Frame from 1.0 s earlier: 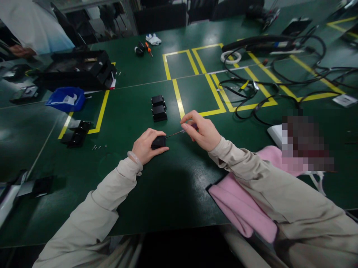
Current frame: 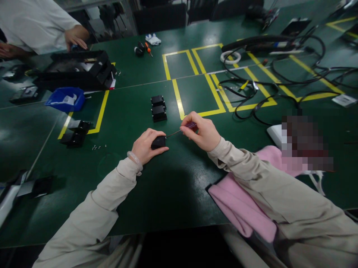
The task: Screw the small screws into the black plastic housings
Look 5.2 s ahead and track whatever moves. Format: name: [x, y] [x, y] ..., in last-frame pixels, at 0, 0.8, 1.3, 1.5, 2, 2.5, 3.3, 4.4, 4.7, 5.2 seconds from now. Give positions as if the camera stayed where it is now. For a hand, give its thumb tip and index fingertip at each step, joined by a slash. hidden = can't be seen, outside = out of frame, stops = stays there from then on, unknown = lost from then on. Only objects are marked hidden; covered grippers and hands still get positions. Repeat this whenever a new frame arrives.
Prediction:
right hand: [180, 128]/[184, 128] [182, 127]/[182, 126] [180, 127]/[183, 129] [182, 127]/[181, 124] [180, 127]/[179, 121] [181, 127]/[180, 123] [183, 126]/[181, 121] [181, 126]/[184, 122] stops

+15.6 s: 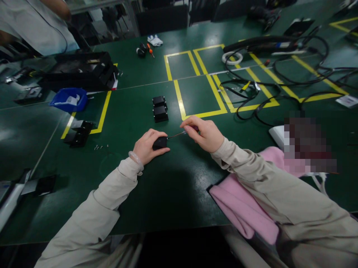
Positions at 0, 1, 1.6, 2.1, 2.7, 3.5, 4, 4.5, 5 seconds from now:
right hand: [184, 128]/[182, 129] [184, 127]/[180, 126] [183, 128]/[181, 125] [185, 127]/[181, 127] [185, 127]/[181, 123] stops

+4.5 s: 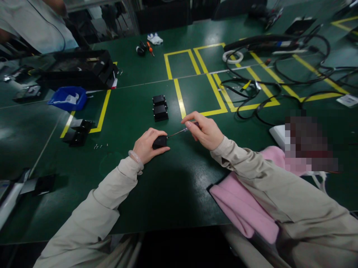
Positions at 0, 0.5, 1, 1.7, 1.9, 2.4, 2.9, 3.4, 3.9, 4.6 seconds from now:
right hand: [185, 123]/[182, 123] [187, 124]/[182, 122] [186, 124]/[182, 123] [186, 124]/[182, 122] [185, 124]/[183, 124] [188, 121]/[185, 118] [188, 116]/[188, 118] stops

